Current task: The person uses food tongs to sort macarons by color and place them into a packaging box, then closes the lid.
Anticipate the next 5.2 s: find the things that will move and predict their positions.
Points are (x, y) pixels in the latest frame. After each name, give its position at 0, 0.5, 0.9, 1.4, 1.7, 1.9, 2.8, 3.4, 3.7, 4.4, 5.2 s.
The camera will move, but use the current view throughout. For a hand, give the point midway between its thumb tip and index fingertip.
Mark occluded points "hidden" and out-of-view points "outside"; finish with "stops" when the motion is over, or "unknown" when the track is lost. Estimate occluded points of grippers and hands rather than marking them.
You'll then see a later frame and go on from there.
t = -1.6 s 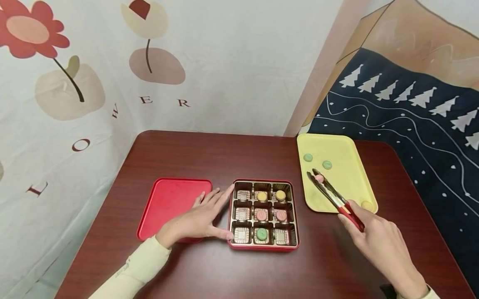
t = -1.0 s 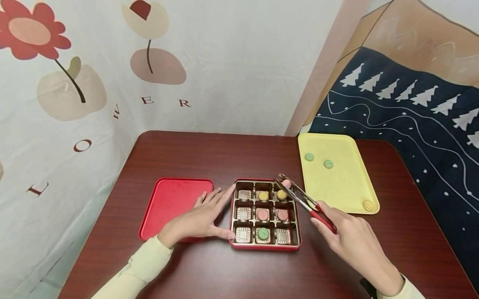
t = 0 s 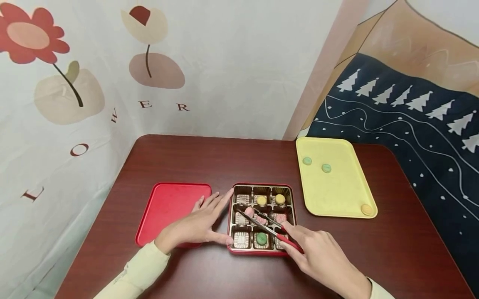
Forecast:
metal tongs with red handles: (273, 228) (268, 230) (269, 229) (271, 229) (287, 214) (303, 203) (339, 188) (344, 186) stops
right hand: (272, 234) (269, 236) (271, 234) (274, 234) (289, 221) (302, 211) (336, 198) (342, 197) (344, 196) stops

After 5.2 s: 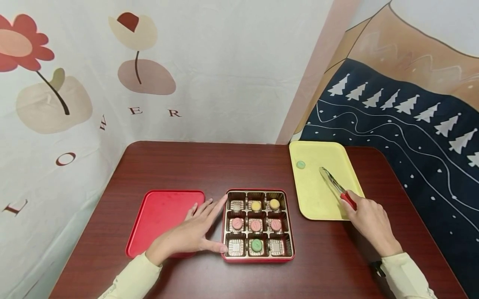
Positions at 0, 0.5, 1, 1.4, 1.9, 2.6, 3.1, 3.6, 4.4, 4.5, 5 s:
metal tongs with red handles: (340, 189) (340, 190) (337, 188) (332, 190) (315, 199) (294, 213) (280, 231) (271, 243) (266, 251) stops
green macaron: (324, 173) (325, 173) (322, 171) (314, 170) (292, 177) (270, 194) (253, 215) (243, 229) (239, 236) (240, 238) (238, 242)
right hand: (339, 198) (340, 199) (336, 197) (330, 198) (314, 209) (296, 223) (282, 239) (271, 253) (267, 259) stops

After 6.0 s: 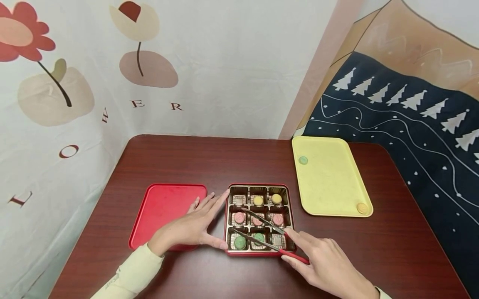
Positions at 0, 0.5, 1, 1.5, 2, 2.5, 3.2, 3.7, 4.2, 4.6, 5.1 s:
metal tongs with red handles: (275, 238) (293, 220) (318, 197) (329, 182) (326, 180) (325, 180) (326, 181) (328, 192) (325, 212) (322, 233) (321, 246)
green macaron: (303, 160) (303, 160) (303, 160) (303, 160) (303, 160) (304, 161) (305, 161) (303, 169) (292, 185) (284, 206) (280, 220)
right hand: (276, 246) (292, 227) (318, 204) (328, 189) (325, 186) (323, 186) (326, 188) (328, 200) (327, 222) (323, 245) (320, 258)

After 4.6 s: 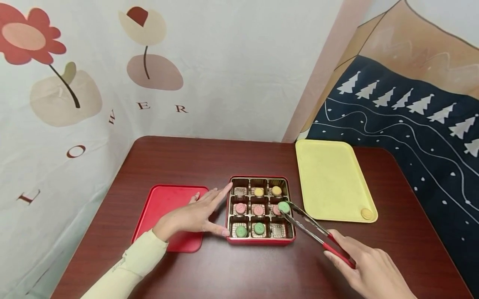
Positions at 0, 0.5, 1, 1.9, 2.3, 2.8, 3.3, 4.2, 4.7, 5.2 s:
metal tongs with red handles: (322, 235) (320, 248) (322, 251) (334, 243) (360, 231) (386, 234) (391, 238) (391, 238) (388, 237) (386, 233)
green macaron: (284, 207) (280, 220) (282, 224) (278, 230) stops
right hand: (322, 246) (319, 260) (323, 264) (335, 253) (363, 241) (389, 244) (398, 254) (393, 249) (391, 246) (388, 241)

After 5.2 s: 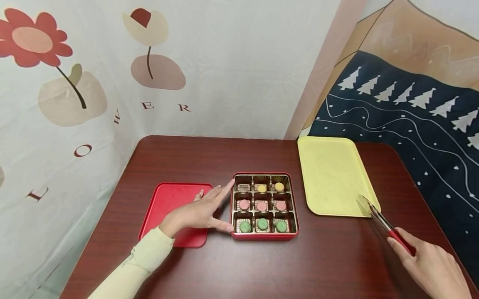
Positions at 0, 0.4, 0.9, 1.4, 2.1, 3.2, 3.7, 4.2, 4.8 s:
metal tongs with red handles: (388, 228) (379, 222) (348, 203) (313, 196) (283, 190) (266, 190) (268, 193) (277, 198) (312, 201)
yellow macaron: (369, 204) (361, 199) (324, 181) (290, 179) (258, 176) (243, 188) stops
right hand: (390, 235) (378, 227) (347, 213) (312, 207) (282, 197) (265, 196) (267, 198) (277, 205) (307, 210)

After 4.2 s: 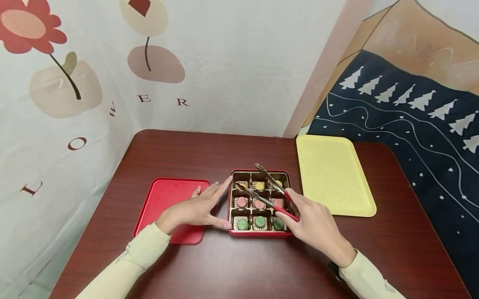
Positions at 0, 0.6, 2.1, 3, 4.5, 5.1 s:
metal tongs with red handles: (275, 196) (310, 200) (401, 202) (398, 206) (394, 207) (397, 213)
right hand: (276, 203) (305, 209) (402, 212) (401, 215) (386, 202) (341, 195)

